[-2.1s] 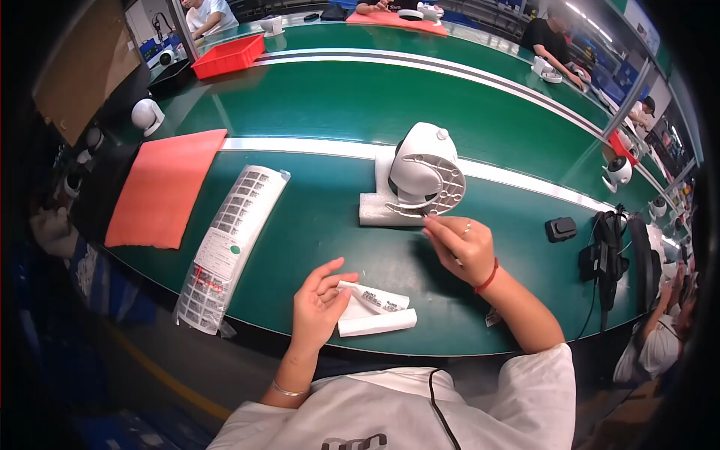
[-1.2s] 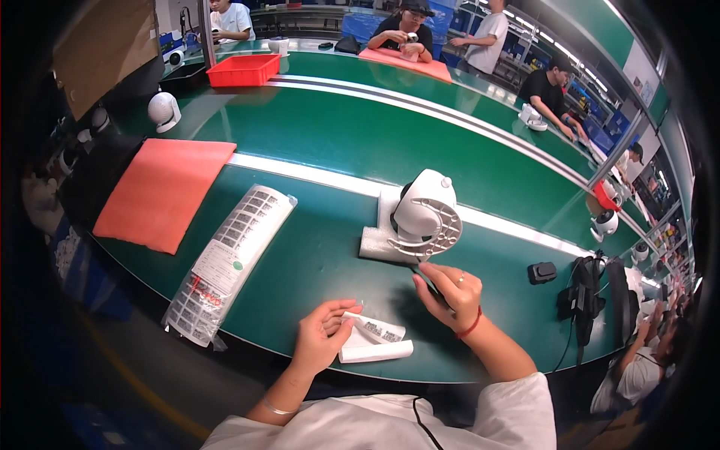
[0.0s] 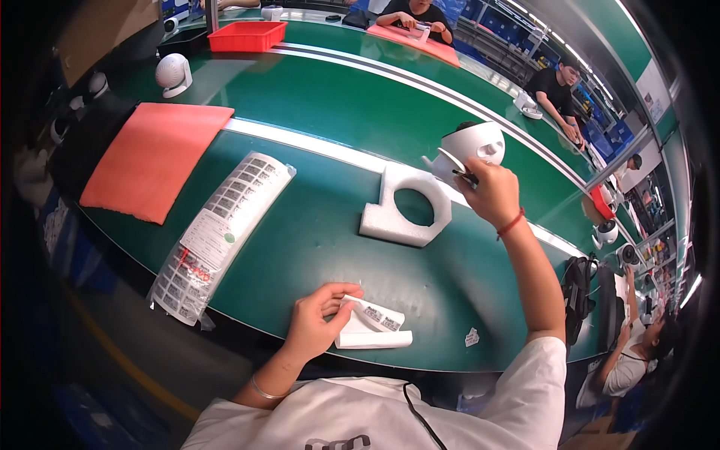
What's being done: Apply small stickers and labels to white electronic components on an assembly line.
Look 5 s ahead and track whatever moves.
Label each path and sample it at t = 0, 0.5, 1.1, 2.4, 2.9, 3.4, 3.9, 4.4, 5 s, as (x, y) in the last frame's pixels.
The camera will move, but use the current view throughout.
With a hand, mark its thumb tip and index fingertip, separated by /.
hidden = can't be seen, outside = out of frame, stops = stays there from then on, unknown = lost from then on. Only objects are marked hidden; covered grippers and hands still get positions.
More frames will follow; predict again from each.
white dome camera: (470, 153) (479, 150) (568, 190) stops
curled white sticker sheet: (372, 324) (371, 327) (370, 324) (376, 321) (377, 322) (388, 320) (389, 320) (378, 323) (350, 326)
black tweezers: (466, 177) (468, 176) (455, 183) stops
left hand: (350, 304)/(355, 287) (348, 307)/(354, 289) (349, 304)/(353, 288) (353, 305)/(359, 290) (353, 306)/(358, 293) (363, 311)/(363, 296) (361, 306)/(358, 299) (354, 306)/(352, 300) (323, 304)/(320, 301)
right hand: (461, 179)/(470, 175) (462, 177)/(468, 172) (451, 180)/(455, 185) (453, 183)/(456, 181) stops

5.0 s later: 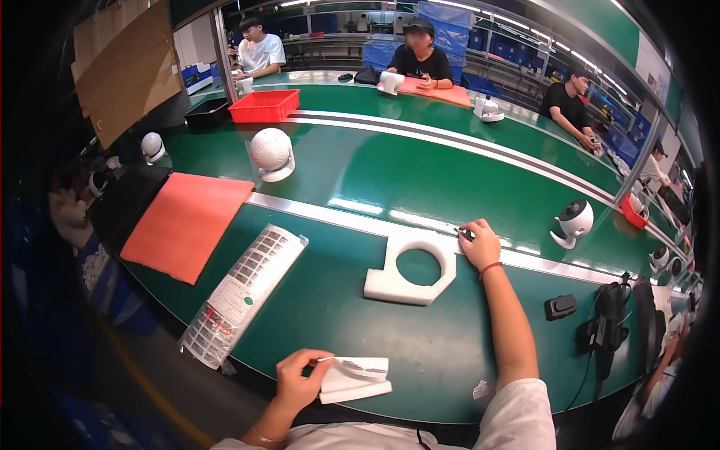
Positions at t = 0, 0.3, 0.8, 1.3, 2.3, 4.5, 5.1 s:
white dome camera: (271, 154) (271, 154) (271, 154) (271, 154) (306, 153) (423, 256) (423, 256)
curled white sticker sheet: (354, 379) (347, 375) (347, 370) (359, 379) hidden (381, 366) (373, 374)
black tweezers: (465, 233) (465, 235) (465, 234) (479, 228) (324, 190) (417, 348) (417, 351)
left hand: (330, 359)/(327, 356) (315, 356)/(313, 354) (312, 354)/(307, 355) (322, 360)/(317, 362) unknown
right hand: (462, 236)/(463, 231) (461, 235)/(463, 230) (461, 235)/(463, 229) (471, 224)/(475, 215) (326, 192)/(338, 186) (396, 338)/(402, 332) (398, 347)/(398, 347)

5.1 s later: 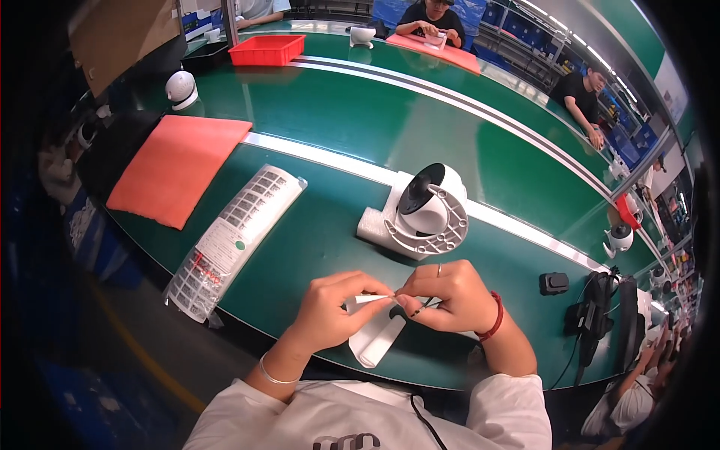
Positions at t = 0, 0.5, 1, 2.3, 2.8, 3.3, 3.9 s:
curled white sticker sheet: (375, 328) (366, 320) (348, 293) (385, 304) (358, 330) (351, 338) (353, 336)
black tweezers: (423, 306) (428, 292) (456, 294) (471, 309) (439, 304) (422, 288) (429, 282)
small printed label: hidden hidden hidden (400, 286) (412, 254) (408, 241) (408, 241)
left hand: (385, 301)/(385, 292) (372, 296)/(373, 288) (346, 269)/(343, 258) (381, 290)/(380, 262) (353, 310)/(353, 300) (343, 318)/(344, 310) (343, 319)/(345, 311)
right hand: (404, 301)/(402, 300) (416, 275)/(411, 279) (438, 303)/(445, 290) (451, 307)/(448, 302) (437, 299)/(431, 285) (420, 281)/(417, 265) (421, 272)/(422, 262)

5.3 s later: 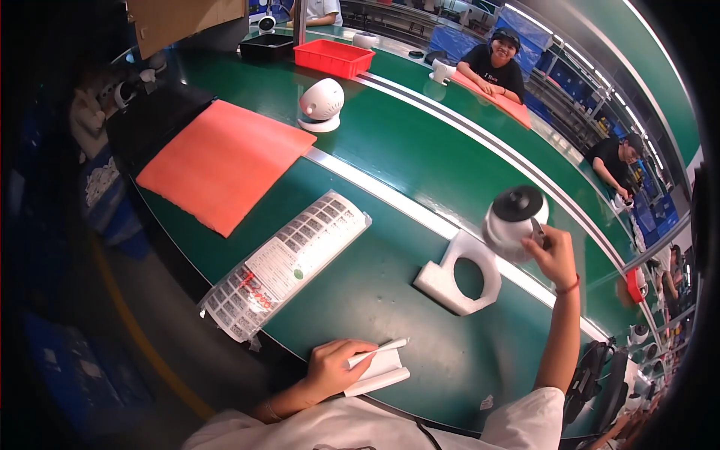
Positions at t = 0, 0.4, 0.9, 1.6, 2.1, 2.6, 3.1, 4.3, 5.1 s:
white dome camera: (515, 223) (533, 211) (553, 239) stops
white dome camera: (322, 105) (322, 105) (322, 105) (322, 105) (322, 105) (322, 105) (322, 105) (432, 157) (501, 260)
curled white sticker sheet: (378, 367) (378, 366) (387, 362) (390, 383) (384, 377) (389, 384) (388, 386) (389, 382) (387, 376)
black tweezers: (538, 233) (530, 261) (521, 289) (351, 323) (400, 342) (406, 352) (415, 365) (409, 201) (513, 284)
left hand: (372, 355)/(372, 349) (372, 352)/(371, 347) (376, 349)/(375, 343) (379, 371)/(382, 365) (377, 360)/(377, 354) (381, 364)/(383, 357) (381, 375)/(383, 365) (382, 370)/(378, 365) (378, 362)/(376, 355)
right hand: (524, 243)/(531, 243) (508, 234)/(513, 232) (514, 286)/(517, 280) (354, 325)/(356, 320) (400, 337)/(401, 326) (409, 343)/(406, 326) (414, 351)/(408, 330) (417, 206)/(421, 184) (499, 292)/(508, 282)

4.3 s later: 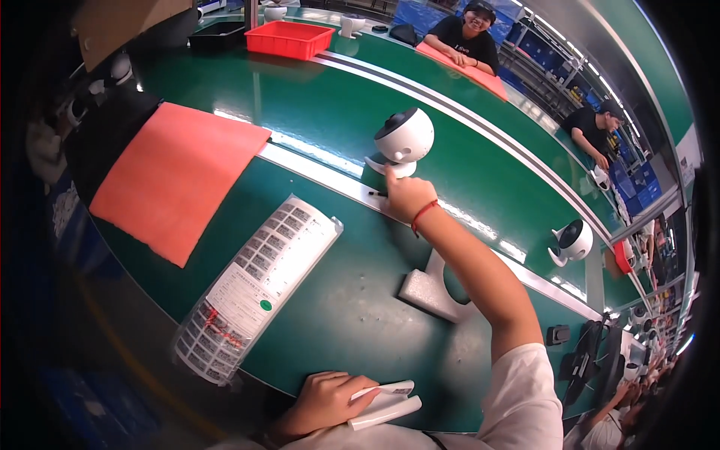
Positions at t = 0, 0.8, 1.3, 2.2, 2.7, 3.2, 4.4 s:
white dome camera: (402, 142) (512, 283) (508, 286) (499, 277) (491, 286) stops
curled white sticker sheet: (384, 404) (381, 396) (424, 336) (416, 338) (431, 342) (428, 356) (429, 356)
black tweezers: (379, 193) (509, 289) (493, 292) (499, 298) (516, 287) (489, 374) (482, 371)
left hand: (375, 392)/(370, 388) (369, 383)/(365, 377) (413, 316)/(413, 306) (409, 326)/(405, 321) (425, 320)/(429, 310) (428, 328)/(424, 323) (439, 361)/(439, 288)
right hand: (389, 198)/(392, 173) (495, 299)/(504, 286) (486, 303)/(496, 285) (492, 301)/(504, 289) (505, 301)/(515, 276) (464, 347)/(476, 337) (466, 347)/(469, 343)

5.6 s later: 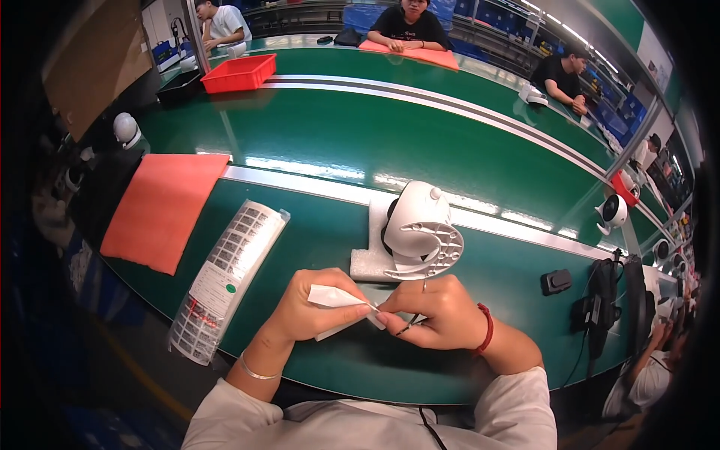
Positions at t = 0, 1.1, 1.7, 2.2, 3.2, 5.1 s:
curled white sticker sheet: (343, 308) (350, 305) (336, 298) (337, 300) (322, 284) (351, 292)
black tweezers: (408, 325) (408, 326) (401, 328) (410, 331) (454, 299) (441, 318)
small printed label: hidden hidden hidden hidden (366, 274) (414, 276)
left hand: (366, 309)/(364, 302) (370, 317)/(360, 305) (362, 298)/(350, 296) (362, 308)/(359, 299) (351, 276)/(347, 268) (365, 288)/(362, 280)
right hand: (385, 320)/(386, 315) (384, 326)/(387, 320) (386, 302)/(395, 304) (385, 310)/(390, 307) (433, 310)/(435, 272) (440, 312)/(432, 304)

